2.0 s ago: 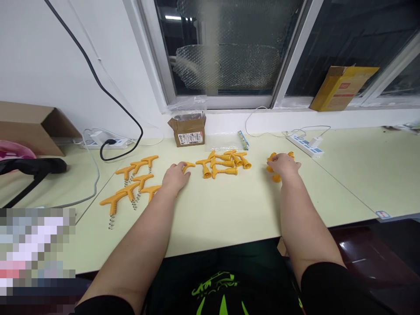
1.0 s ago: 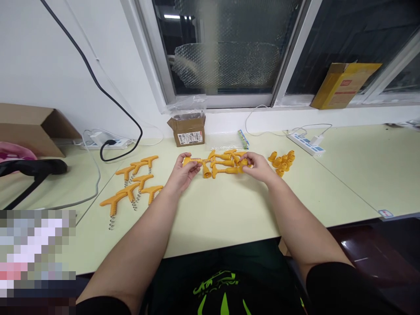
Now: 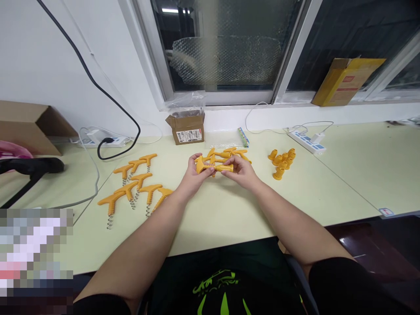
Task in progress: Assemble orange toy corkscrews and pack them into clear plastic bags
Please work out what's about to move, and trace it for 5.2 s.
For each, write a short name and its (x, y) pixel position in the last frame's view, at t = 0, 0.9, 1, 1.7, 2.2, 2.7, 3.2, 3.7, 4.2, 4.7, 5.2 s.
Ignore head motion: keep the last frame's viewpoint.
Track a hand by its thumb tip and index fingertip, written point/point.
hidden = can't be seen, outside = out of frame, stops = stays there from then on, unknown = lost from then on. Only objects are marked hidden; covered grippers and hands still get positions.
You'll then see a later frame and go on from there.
orange T-handle corkscrew: (203, 166) (201, 166) (202, 168) (202, 169) (202, 162) (192, 154) (193, 157) stops
orange T-handle corkscrew: (163, 194) (163, 194) (163, 194) (163, 194) (163, 194) (163, 194) (163, 194) (163, 194) (168, 188) (198, 163) (201, 166)
orange flared corkscrew sleeve: (226, 168) (222, 166) (220, 169) (222, 171) (216, 170) (195, 166) (188, 163) stops
orange flared corkscrew sleeve: (278, 174) (278, 174) (278, 174) (278, 174) (278, 174) (278, 174) (278, 174) (278, 174) (259, 165) (235, 162) (228, 167)
left hand: (213, 168)/(201, 156) (215, 171)/(201, 160) (217, 174)/(202, 162) (216, 174)/(203, 163) (210, 165)/(193, 158) (195, 161)/(192, 156) (192, 168)/(188, 153) (167, 185)/(170, 175) (169, 189)/(170, 185) (203, 154)/(198, 156) (208, 164)/(201, 164)
right hand: (222, 172)/(226, 166) (222, 170)/(223, 164) (222, 166)/(223, 168) (223, 162)/(223, 174) (217, 171)/(223, 170) (219, 175)/(221, 168) (266, 157)/(268, 154) (271, 166)/(271, 161) (256, 173)/(255, 167) (235, 167)/(237, 158) (228, 168)/(227, 162)

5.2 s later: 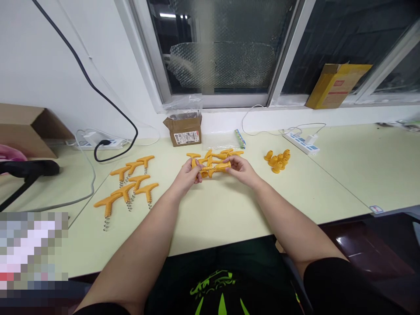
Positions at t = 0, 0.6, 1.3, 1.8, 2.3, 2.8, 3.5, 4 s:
orange T-handle corkscrew: (198, 166) (200, 170) (197, 169) (198, 169) (201, 171) (202, 176) (241, 164) (246, 178)
orange flared corkscrew sleeve: (222, 166) (221, 169) (218, 170) (218, 167) (218, 170) (220, 178) (244, 172) (252, 189)
left hand: (206, 165)/(199, 166) (215, 172)/(203, 167) (213, 172)/(202, 167) (213, 171)/(204, 167) (216, 174)/(208, 170) (217, 180)/(208, 177) (178, 167)/(173, 163) (156, 189)/(158, 185)
right hand: (225, 169)/(224, 164) (222, 172)/(222, 166) (221, 167)/(223, 166) (219, 171)/(220, 165) (220, 165)/(221, 169) (215, 169)/(217, 180) (237, 168)/(236, 162) (247, 192)/(244, 182)

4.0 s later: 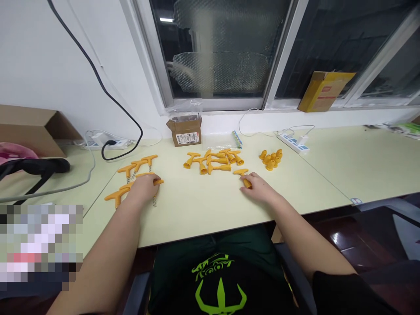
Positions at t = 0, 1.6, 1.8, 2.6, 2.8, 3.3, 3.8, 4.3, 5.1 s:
orange T-handle corkscrew: (241, 174) (239, 164) stops
orange T-handle corkscrew: (156, 182) (190, 162) (189, 155) (197, 165) (196, 164) (199, 167) (198, 166) (204, 171) (199, 168)
orange flared corkscrew sleeve: (247, 183) (247, 171) stops
orange flared corkscrew sleeve: (270, 165) (267, 170) (260, 168) (229, 160) (224, 162) (219, 167) (219, 167) (222, 174) (218, 168)
left hand: (159, 185)/(161, 182) (196, 164)/(190, 161) (201, 159)/(190, 155) (209, 166)/(196, 164) (209, 165)/(195, 163) (213, 170)/(199, 166) (213, 168)/(198, 165) (216, 176)/(203, 173) (212, 170)/(199, 168)
right hand: (242, 188)/(240, 179) (263, 174)/(267, 170) unknown

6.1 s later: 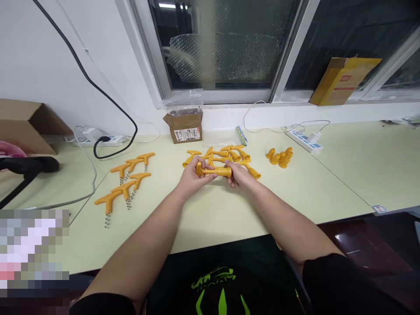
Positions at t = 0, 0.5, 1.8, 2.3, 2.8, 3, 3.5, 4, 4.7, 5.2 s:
orange T-handle corkscrew: (203, 171) (201, 164) (187, 181) stops
orange T-handle corkscrew: (139, 178) (139, 178) hidden (156, 171) (161, 160) (185, 160) (194, 164) (195, 164) (200, 171) (198, 168)
orange flared corkscrew sleeve: (223, 171) (220, 177) (179, 200) stops
orange flared corkscrew sleeve: hidden hidden (271, 153) (258, 158) (250, 152) (238, 158) (229, 163) (228, 162) (222, 171) (221, 167)
left hand: (216, 175)/(202, 168) (208, 168)/(201, 157) unknown
right hand: (224, 160)/(224, 172) (217, 169)/(219, 173) (271, 154)/(268, 152) (258, 158)/(256, 155) (245, 152)/(248, 149) (236, 160)/(236, 154) (228, 167)/(230, 160) (226, 167)/(228, 160) (218, 175)/(220, 172) (218, 170)/(220, 167)

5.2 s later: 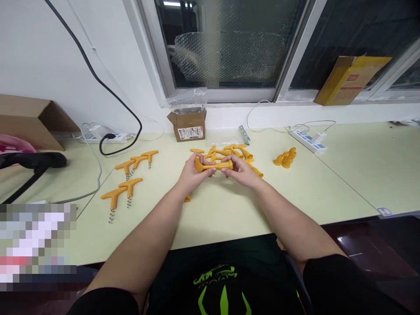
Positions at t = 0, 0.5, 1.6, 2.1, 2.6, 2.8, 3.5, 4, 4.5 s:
orange T-handle corkscrew: (202, 165) (204, 166) (202, 165) (206, 168) (203, 165) (205, 182) stops
orange T-handle corkscrew: (130, 186) (130, 186) (130, 186) (130, 186) (130, 186) (130, 186) (131, 183) (136, 177) (160, 148)
orange flared corkscrew sleeve: (224, 165) (223, 168) (223, 167) (222, 170) (223, 172) (225, 180) (216, 190) (205, 197) (205, 197)
left hand: (218, 171)/(203, 165) (213, 165)/(205, 166) (212, 163)/(210, 167) (212, 163)/(211, 166) (215, 166)/(210, 162) (200, 159)/(197, 160) (136, 184)/(132, 179) (141, 176)/(139, 177) (163, 147)/(165, 146)
right hand: (221, 169)/(223, 165) (220, 173)/(217, 169) (220, 167)/(224, 169) (220, 174)/(216, 170) (220, 178)/(224, 172) (224, 185)/(226, 179) (210, 192)/(216, 186) (257, 170)/(255, 164) (276, 160)/(278, 160)

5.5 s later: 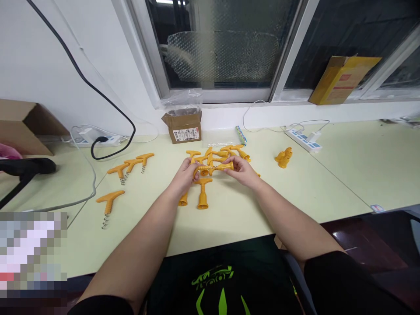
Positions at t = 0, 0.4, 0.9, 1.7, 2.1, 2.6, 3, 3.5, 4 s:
orange T-handle corkscrew: (198, 167) (202, 169) (204, 173) (205, 178) (213, 180) (221, 185) (219, 175) stops
orange T-handle corkscrew: (145, 157) (145, 157) (145, 157) (145, 157) (145, 157) (145, 157) (154, 162) (159, 151) (172, 156)
orange flared corkscrew sleeve: (226, 166) (223, 170) (223, 176) (224, 181) (231, 190) (232, 198) (220, 189) stops
left hand: (201, 164)/(197, 164) (213, 170)/(203, 169) (217, 179)/(204, 172) (218, 183)/(207, 177) (198, 162)/(192, 158) (154, 170)/(150, 165) (160, 169)/(154, 168) (162, 157)/(150, 152) (179, 160)/(170, 154)
right hand: (224, 170)/(225, 165) (220, 175)/(220, 170) (219, 169)/(220, 174) (218, 174)/(220, 180) (223, 185)/(221, 180) (227, 196)/(225, 190) (217, 184)/(217, 180) (276, 152)/(278, 148) (278, 158)/(278, 155)

